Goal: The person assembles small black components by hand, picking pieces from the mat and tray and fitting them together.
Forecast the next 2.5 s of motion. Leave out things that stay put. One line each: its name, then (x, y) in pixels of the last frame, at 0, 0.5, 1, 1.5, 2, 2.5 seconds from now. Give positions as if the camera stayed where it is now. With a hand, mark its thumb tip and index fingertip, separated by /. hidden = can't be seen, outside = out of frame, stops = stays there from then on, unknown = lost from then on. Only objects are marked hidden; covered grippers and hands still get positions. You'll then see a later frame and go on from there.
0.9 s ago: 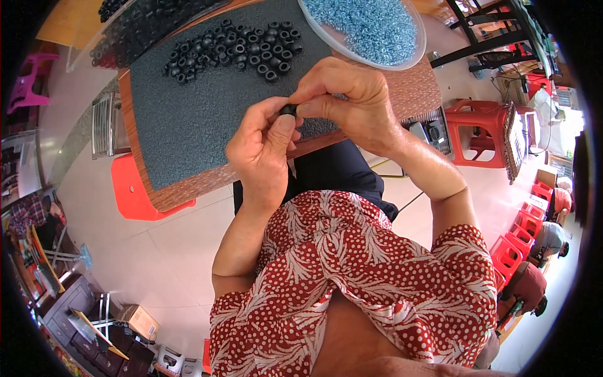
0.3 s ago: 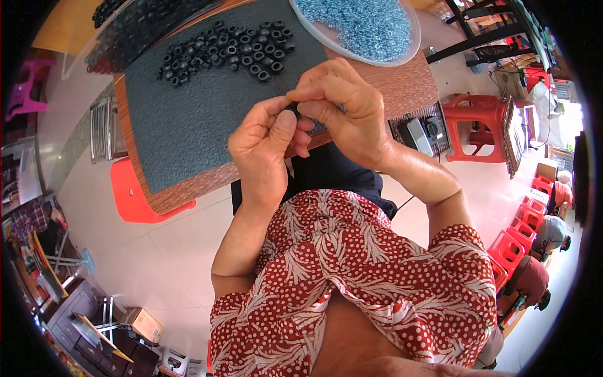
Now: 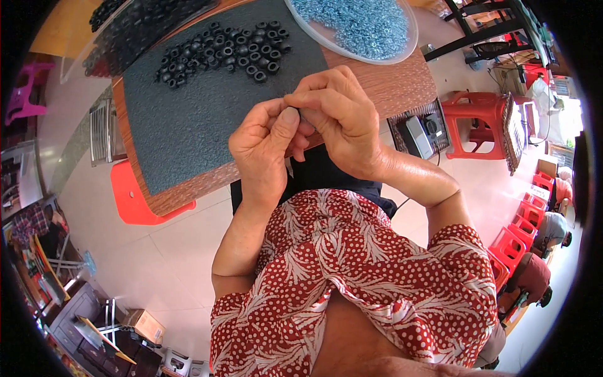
right hand: (307, 110)/(297, 100) (300, 129)/(298, 97) (305, 128)/(312, 108) (320, 135)/(308, 110) (336, 133)/(312, 106) (318, 132)/(322, 114)

